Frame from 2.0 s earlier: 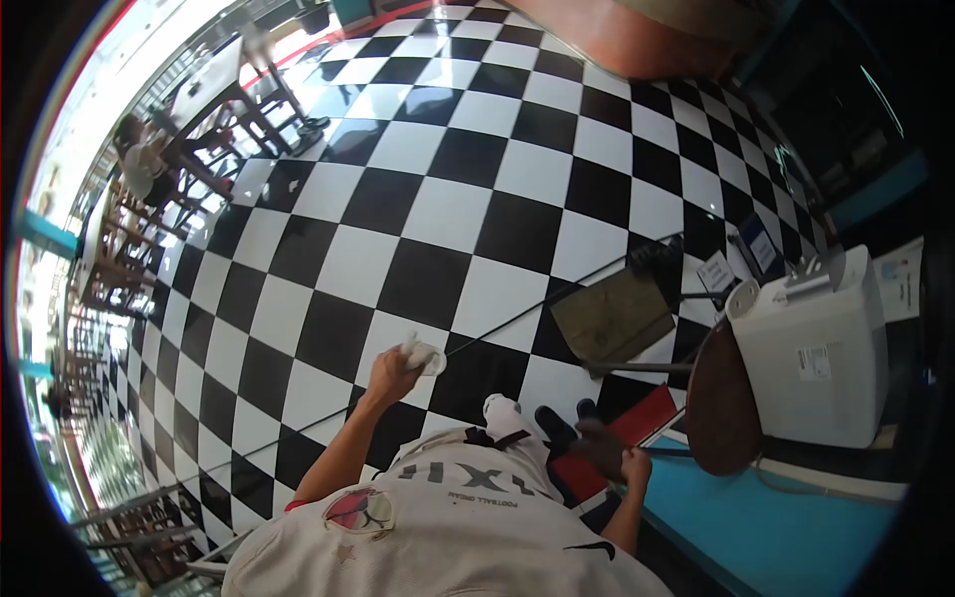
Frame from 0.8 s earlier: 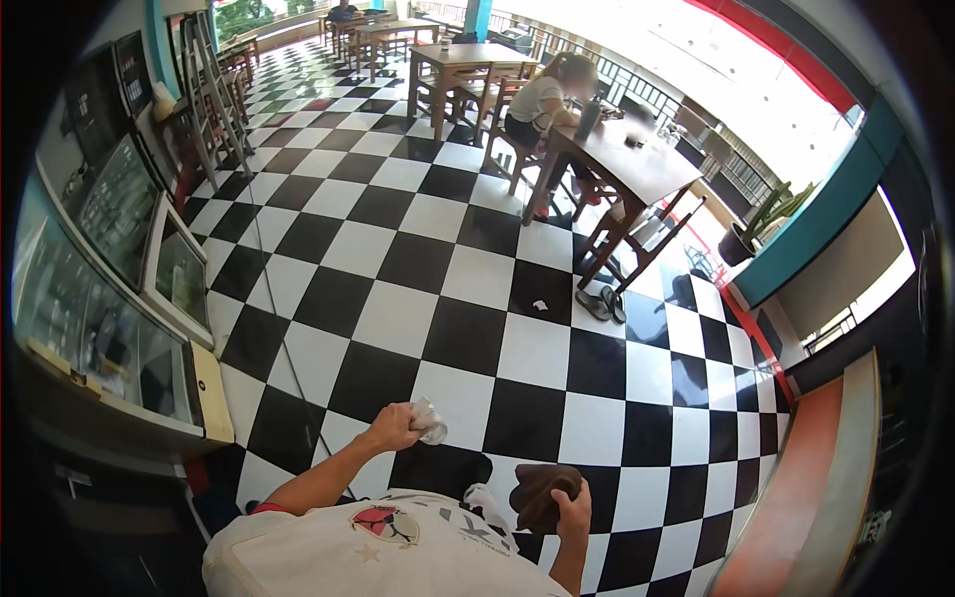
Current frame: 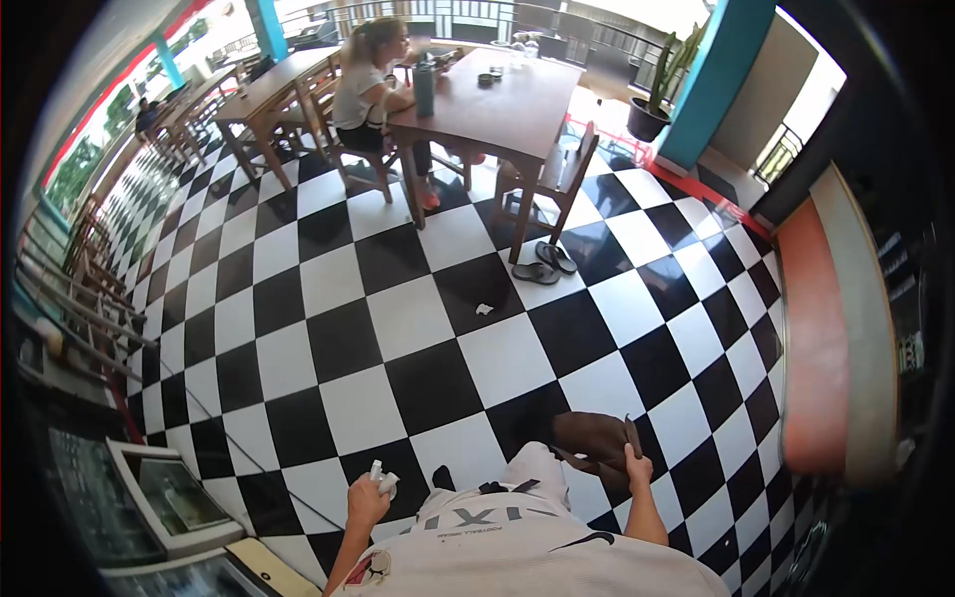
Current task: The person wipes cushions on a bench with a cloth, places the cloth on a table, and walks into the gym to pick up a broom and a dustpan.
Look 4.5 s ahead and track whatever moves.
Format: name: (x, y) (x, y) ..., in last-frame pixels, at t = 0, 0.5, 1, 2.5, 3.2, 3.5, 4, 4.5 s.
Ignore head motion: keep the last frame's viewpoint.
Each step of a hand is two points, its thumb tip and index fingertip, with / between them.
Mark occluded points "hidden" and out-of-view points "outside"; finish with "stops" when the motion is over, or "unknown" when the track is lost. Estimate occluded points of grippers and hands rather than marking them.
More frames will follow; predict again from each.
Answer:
dark brown cloth: (594, 443) (685, 405) (721, 227) (647, 56) (580, 36) (561, 32) (540, 25) (511, 9)
small white cloth: (386, 484) (617, 280) (699, 202) (647, 59) (589, 37) (570, 31) (546, 26) (518, 10)
clear spray bottle: (380, 479) (623, 278) (699, 195) (649, 60) (586, 36) (567, 31) (541, 19) (519, 10)
pair of clear spray bottles: (525, 48) (525, 48) (525, 48) (525, 48) (525, 48) (523, 47) (525, 32) (494, 10)
left hand: (385, 493)/(383, 489) (614, 286)/(619, 285) (694, 202)/(693, 201) (648, 60)/(648, 58) (594, 39)/(588, 35) (575, 32)/(568, 30) (551, 27)/(546, 25) (520, 11)/(516, 9)
right hand: (629, 447)/(634, 459) (710, 378)/(704, 388) (742, 231)/(745, 238) (646, 55)/(642, 55) (551, 22)/(541, 19) (523, 38)/(520, 38) (521, 22)/(518, 24) (496, 4)/(497, 5)

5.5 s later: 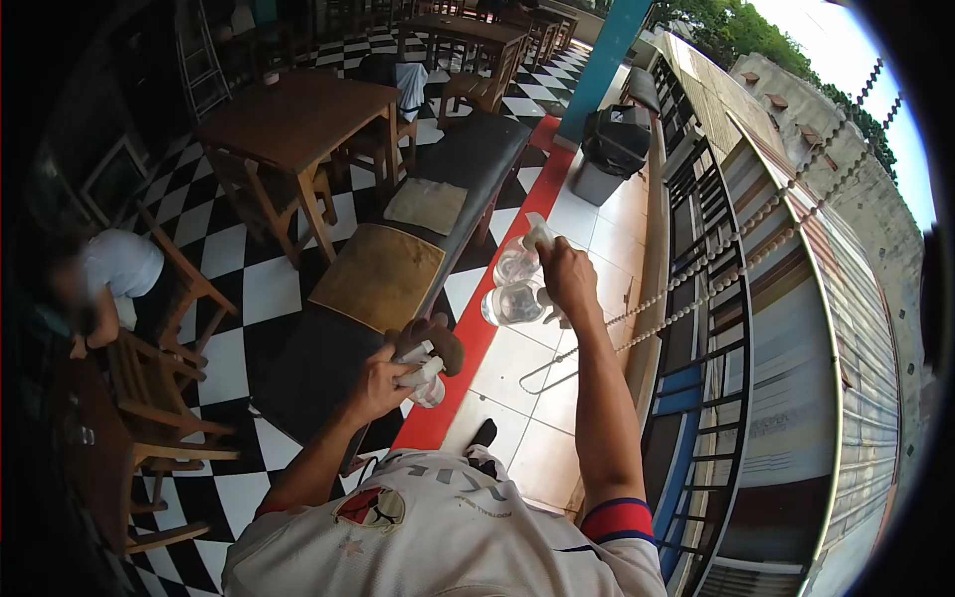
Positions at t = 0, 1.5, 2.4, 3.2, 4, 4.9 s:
dark brown cloth: (433, 340) (384, 155) (393, 139) (376, 100) (445, 102) (472, 94)
small white cloth: (422, 373) (410, 151) (414, 136) (396, 99) (372, 74) (351, 61)
clear spray bottle: (427, 388) (418, 180) (421, 164) (395, 129) (375, 100) (330, 110)
pair of clear spray bottles: (516, 284) (332, 97) (332, 108) (336, 100) stops
left hand: (413, 386)/(421, 365) (416, 153)/(401, 151) (419, 135)/(406, 138) (400, 101)/(389, 98) (375, 76)/(371, 75) (358, 61)/(348, 62)
right hand: (541, 246)/(554, 255) (324, 75)/(325, 75) (334, 90)/(328, 83) (369, 85)/(356, 85) (456, 86)/(452, 88) (481, 89)/(482, 89)

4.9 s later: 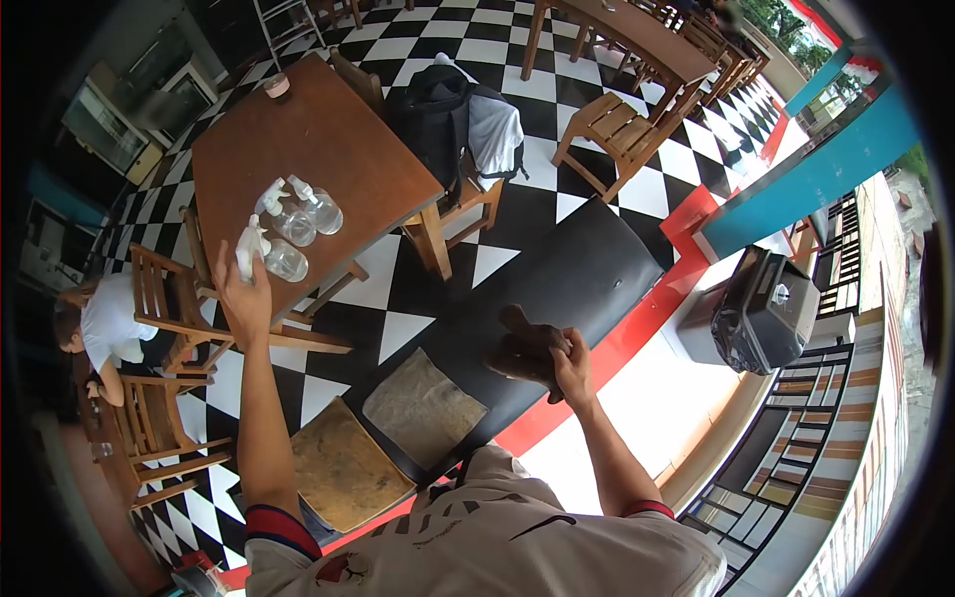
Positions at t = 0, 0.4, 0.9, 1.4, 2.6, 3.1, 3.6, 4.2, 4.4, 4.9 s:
dark brown cloth: (527, 352) (499, 413) (528, 464) (604, 400) (474, 273) (520, 330) (526, 334) stops
small white cloth: (246, 254) (457, 483) (520, 514) (548, 461) (458, 359) (521, 412) (532, 428) (566, 366) (593, 347) (616, 353)
left hand: (258, 255)/(245, 248) (460, 495)/(462, 469) (519, 523)/(520, 508) (550, 473)/(546, 456) (456, 371)/(452, 353) (522, 419)/(518, 409) (539, 432)/(529, 430) (586, 376)/(569, 361) (559, 370)/(539, 355) (526, 428)/(508, 407)
right hand: (553, 346)/(558, 338) (517, 432)/(522, 415) (576, 499)/(567, 487) (690, 388)/(678, 379) (575, 264)/(573, 262) (600, 330)/(598, 328) (609, 342)/(603, 343) (565, 356)/(553, 367) (590, 335)/(585, 338) (613, 341)/(609, 347)

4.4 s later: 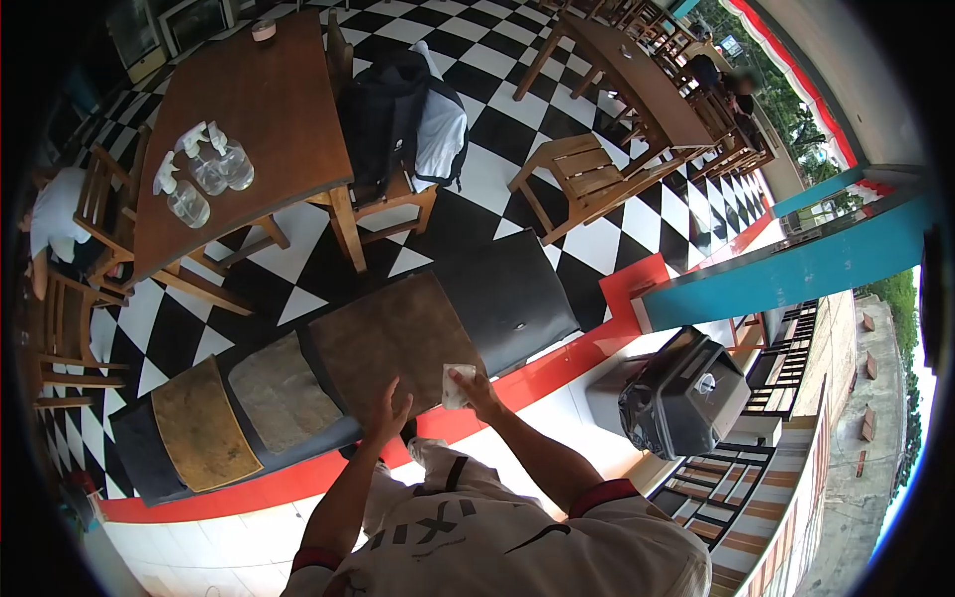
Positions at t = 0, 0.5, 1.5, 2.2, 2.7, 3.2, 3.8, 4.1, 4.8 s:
small white cloth: (457, 385) (482, 399) (475, 410) (462, 364) (473, 350) (454, 366) (389, 389) (365, 394) (251, 281)
left hand: (411, 399)/(395, 376) (377, 446)/(363, 419) (360, 427)/(352, 429) (319, 473)/(317, 476) (311, 489)/(310, 493) (315, 509)/(316, 514) (337, 560)/(340, 564) (348, 584)/(354, 586) (297, 588)/(303, 588)
right hand: (455, 372)/(452, 373) (482, 386)/(478, 390) (472, 409)/(485, 400) (463, 356)/(467, 354) (476, 342)/(478, 346) (454, 358)/(453, 354) (397, 394)/(391, 384) (370, 395)/(371, 388) (257, 284)/(258, 284)

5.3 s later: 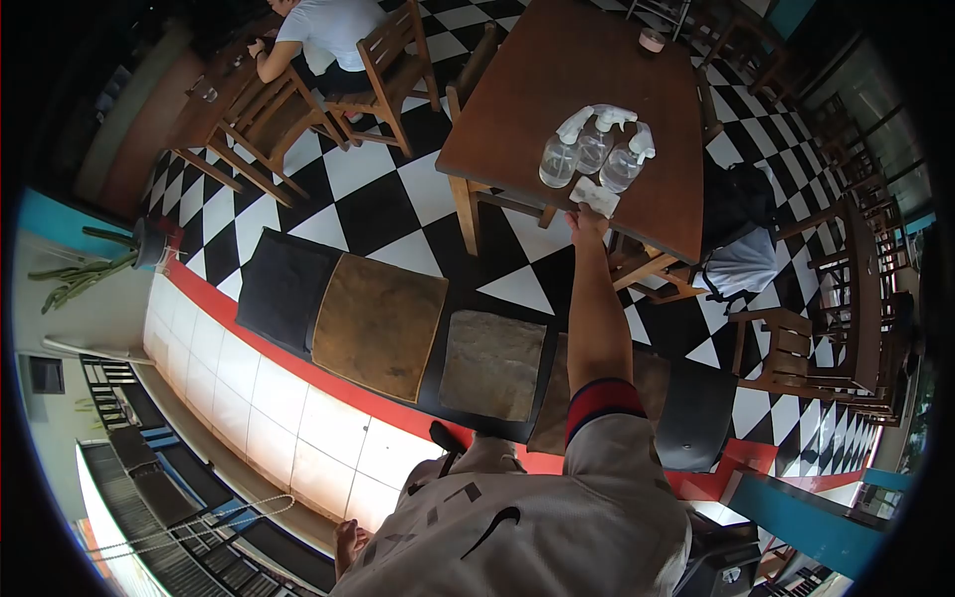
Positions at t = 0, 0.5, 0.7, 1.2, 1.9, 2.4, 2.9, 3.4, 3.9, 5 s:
left hand: (354, 519)/(356, 521) (347, 506)/(348, 507) (315, 477)/(319, 476) (171, 461)/(164, 457) (165, 448)/(169, 451) (177, 390)/(182, 392) (111, 244)/(114, 245) (139, 232)/(142, 235) (137, 131)/(139, 133) (193, 30)/(193, 31)
right hand: (579, 201)/(583, 199) (543, 184)/(541, 184) (428, 261)/(428, 258) (293, 396)/(299, 393) (224, 311)/(231, 311) (126, 251)/(129, 251) (141, 186)/(143, 186) (137, 131)/(139, 130) (179, 98)/(181, 98) (209, 20)/(209, 21)

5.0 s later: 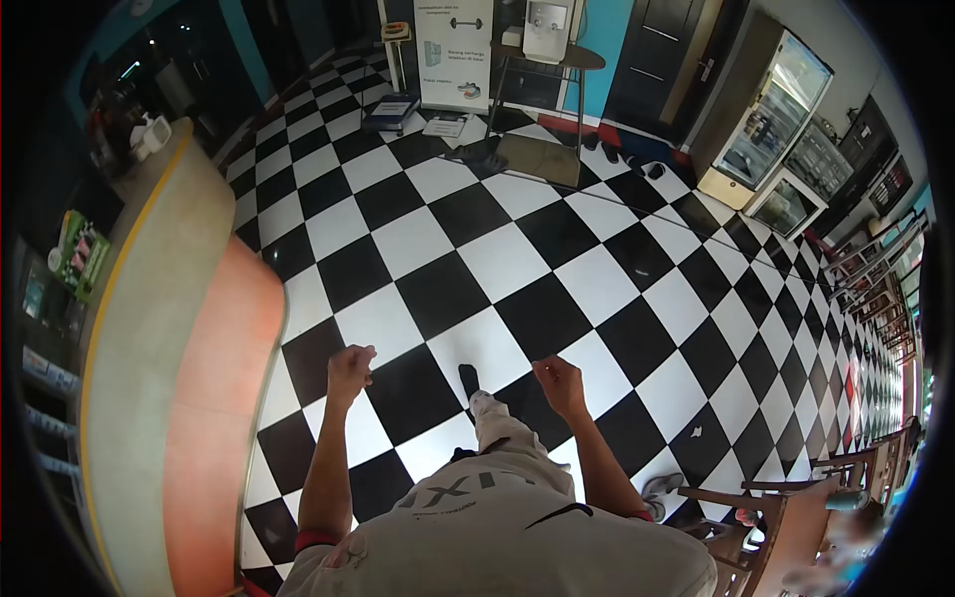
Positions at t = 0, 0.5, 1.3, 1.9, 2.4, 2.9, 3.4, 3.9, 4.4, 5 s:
left hand: (372, 352)/(372, 355) (277, 231)/(279, 237) (281, 86)/(283, 88) (269, 59)/(269, 61) (287, 43)/(288, 44) (309, 26)/(310, 28) (352, 6)/(353, 7) (377, 1)/(378, 2) outside outside/(379, 0)
right hand: (535, 365)/(539, 372) (345, 151)/(343, 146) (335, 70)/(336, 72) (323, 57)/(323, 58) (322, 32)/(323, 33) (341, 23)/(342, 24) (380, 9)/(381, 11) (400, 12)/(400, 14) (408, 13)/(409, 14) (415, 9)/(415, 10)

